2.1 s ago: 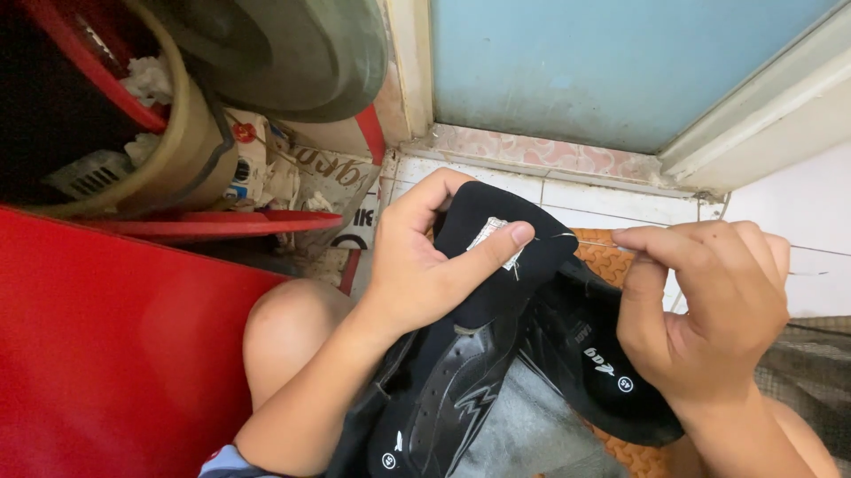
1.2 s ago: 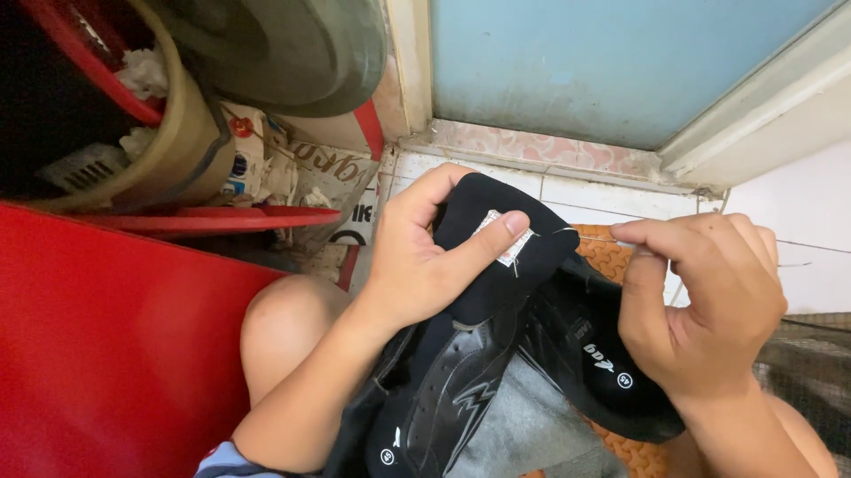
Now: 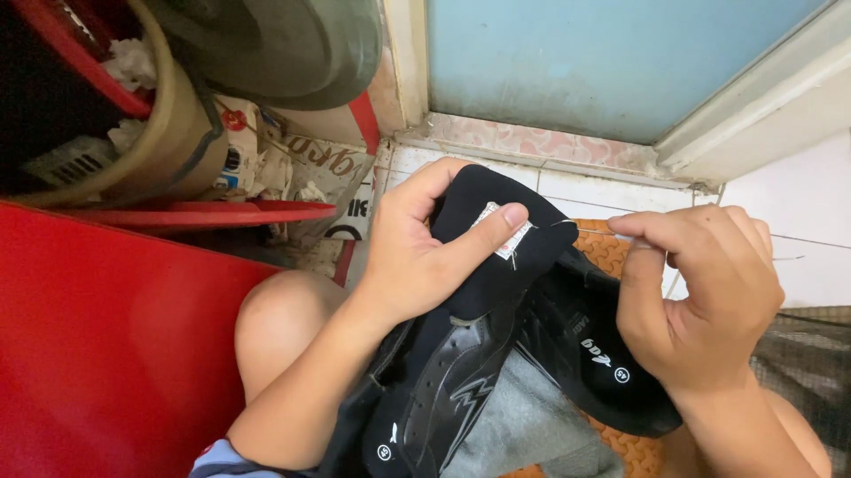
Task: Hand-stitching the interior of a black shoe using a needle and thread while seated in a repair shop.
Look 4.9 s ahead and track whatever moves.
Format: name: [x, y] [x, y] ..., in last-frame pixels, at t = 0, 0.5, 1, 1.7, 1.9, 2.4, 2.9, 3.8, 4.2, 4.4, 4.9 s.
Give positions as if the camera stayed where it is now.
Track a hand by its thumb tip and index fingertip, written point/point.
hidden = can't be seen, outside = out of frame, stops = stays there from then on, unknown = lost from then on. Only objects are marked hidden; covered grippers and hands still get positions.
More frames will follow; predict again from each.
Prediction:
black sneaker: [449, 362] [450, 362] [449, 362] [450, 363] [450, 363] [443, 349] [447, 311] [412, 354] [420, 358] [448, 366] [457, 317]
black sneaker: [568, 316] [568, 316] [568, 316] [568, 316] [568, 316] [568, 316] [568, 316] [557, 296] [580, 345] [560, 335] [560, 335]
thin metal hook tool: [628, 238] [629, 235] [629, 235] [631, 236] [638, 238] [630, 246] [636, 279] [669, 318] [697, 399] [702, 273] [527, 249]
left hand: [516, 209]/[495, 204] [516, 209]/[500, 201] [517, 209]/[500, 201] [512, 202]/[500, 200] [506, 197]/[501, 203] [498, 189]/[483, 202] [509, 228]/[499, 187] [417, 169]/[396, 152] [386, 146]/[380, 135] [449, 166]/[435, 151] [456, 180]/[460, 192]
right hand: [663, 231]/[621, 231] [657, 227]/[617, 227] [659, 228]/[618, 227] [661, 229]/[621, 229] [667, 231]/[632, 229] [642, 229]/[627, 233] [648, 274]/[628, 264] [632, 310]/[609, 275] [643, 404]/[601, 359] [662, 286]/[636, 253] [540, 257]/[522, 246]

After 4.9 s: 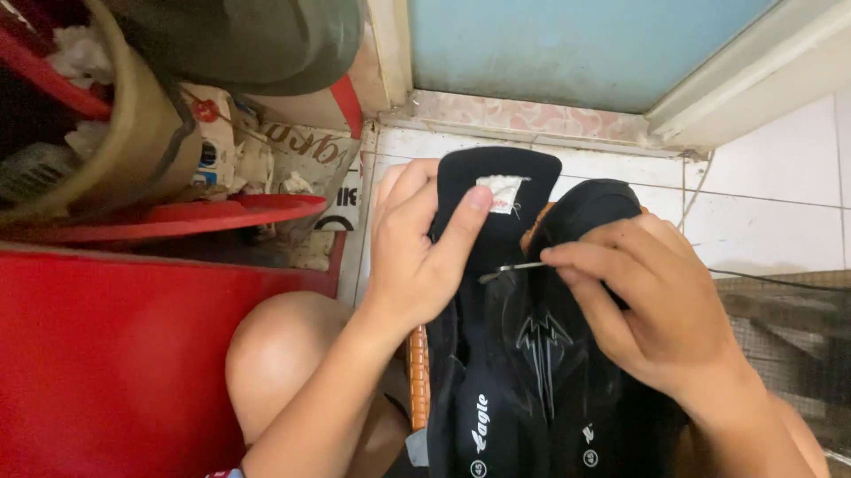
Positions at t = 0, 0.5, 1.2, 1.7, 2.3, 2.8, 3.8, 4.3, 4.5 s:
black sneaker: [489, 345] [485, 311] stops
thin metal hook tool: [556, 263] [596, 243] [593, 248] [592, 248] [589, 247] [586, 237] [588, 236] [576, 254] [578, 251]
left hand: [482, 196]/[481, 205] [462, 175]/[458, 206] [465, 179]/[464, 210] [467, 179]/[467, 206] [467, 179]/[469, 199] [462, 176]/[462, 203] [462, 175]/[460, 207] [460, 172]/[441, 219] [461, 172]/[444, 218]
right hand: [570, 271]/[550, 260] [592, 250]/[550, 236] [584, 256]/[542, 237] [578, 257]/[540, 238] [579, 256]/[540, 237] [595, 239]/[560, 226] [594, 243]/[559, 226] [560, 268]/[520, 251] [560, 265]/[522, 247]

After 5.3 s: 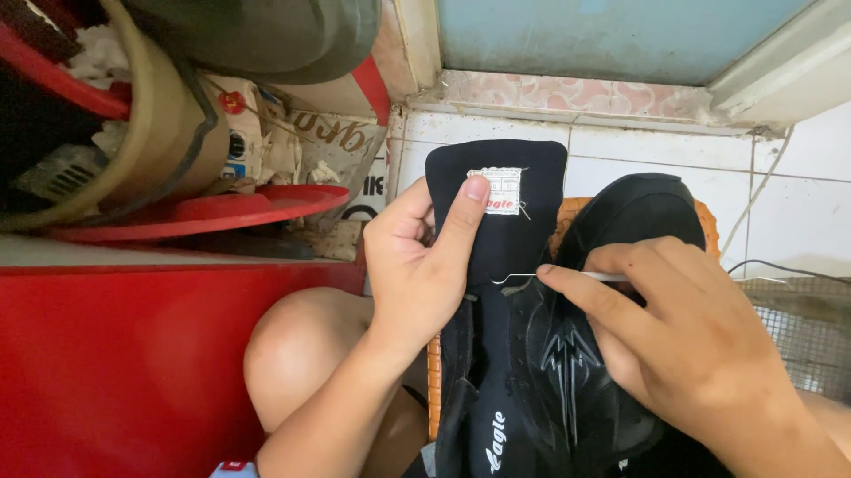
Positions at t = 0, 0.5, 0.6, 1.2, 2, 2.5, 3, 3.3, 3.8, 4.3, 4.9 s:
thin metal hook tool: [616, 278] [614, 281] [616, 280] [616, 280] [613, 282] [612, 280] [605, 282] [605, 281] [596, 279] [588, 278] [576, 278]
left hand: [477, 186]/[465, 232] [477, 186]/[463, 233] [477, 187]/[465, 233] [478, 188]/[464, 236] [478, 187]/[460, 238] [480, 189]/[458, 240] [483, 192]/[475, 229] [482, 194]/[474, 230] [483, 195]/[480, 224] [484, 195]/[479, 227] [488, 198]/[495, 215]
right hand: [602, 285]/[551, 270] [605, 287]/[552, 271] [606, 285]/[551, 270] [601, 287]/[554, 270] [596, 291]/[550, 273] [595, 287]/[552, 268] [591, 286]/[554, 265] [586, 284]/[553, 263] [586, 284]/[556, 258] [585, 286]/[553, 259] [581, 290]/[553, 262]

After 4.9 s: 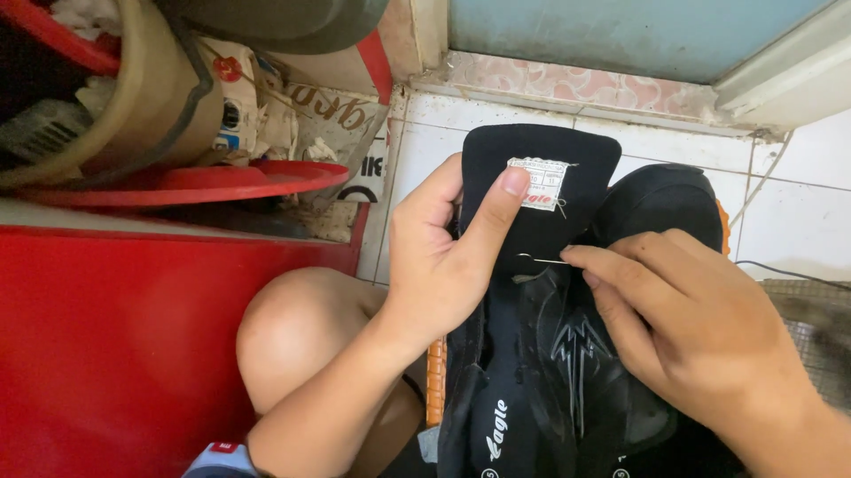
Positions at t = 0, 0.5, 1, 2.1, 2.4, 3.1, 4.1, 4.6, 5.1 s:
left hand: [515, 176]/[517, 195] [518, 180]/[517, 204] [522, 183]/[522, 204] [519, 181]/[520, 202] [519, 181]/[524, 201] [518, 183]/[522, 201] [506, 180]/[507, 209] [510, 179]/[513, 206] [514, 180]/[514, 204]

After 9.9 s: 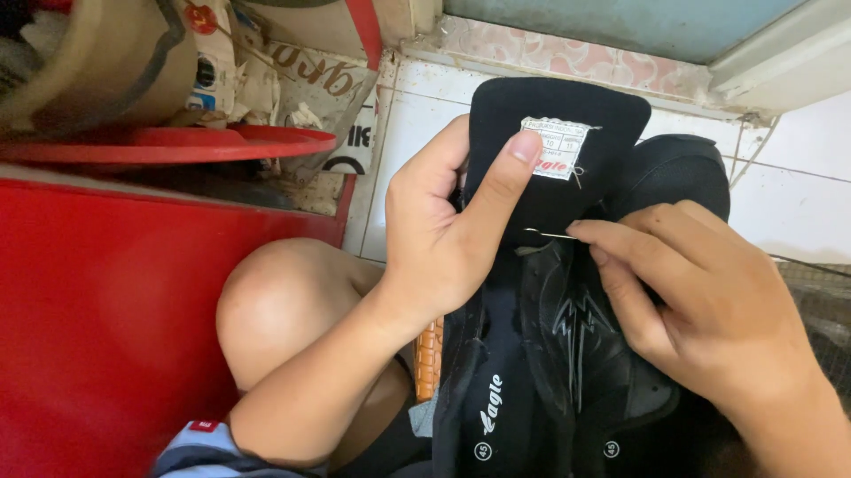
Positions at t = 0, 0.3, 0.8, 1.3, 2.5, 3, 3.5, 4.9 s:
black sneaker: [503, 309] [501, 309] [502, 309] [496, 309] [467, 305] [481, 310] [505, 301] [521, 316]
thin metal hook tool: [593, 242] [598, 238] [606, 237] [614, 240] [656, 210] [634, 202] [625, 212] hidden
left hand: [526, 143]/[517, 180] [525, 142]/[513, 181] [523, 144]/[509, 184] [512, 137]/[499, 184] [473, 125]/[498, 123] [481, 133]/[512, 149] [486, 140]/[523, 118] [533, 159]/[481, 71]
right hand: [607, 248]/[579, 225] [612, 241]/[584, 225] [621, 236]/[592, 224] [635, 232]/[601, 228] [638, 201]/[629, 199] [609, 199]/[602, 196] [598, 224]/[571, 206] [720, 236]/[739, 187]

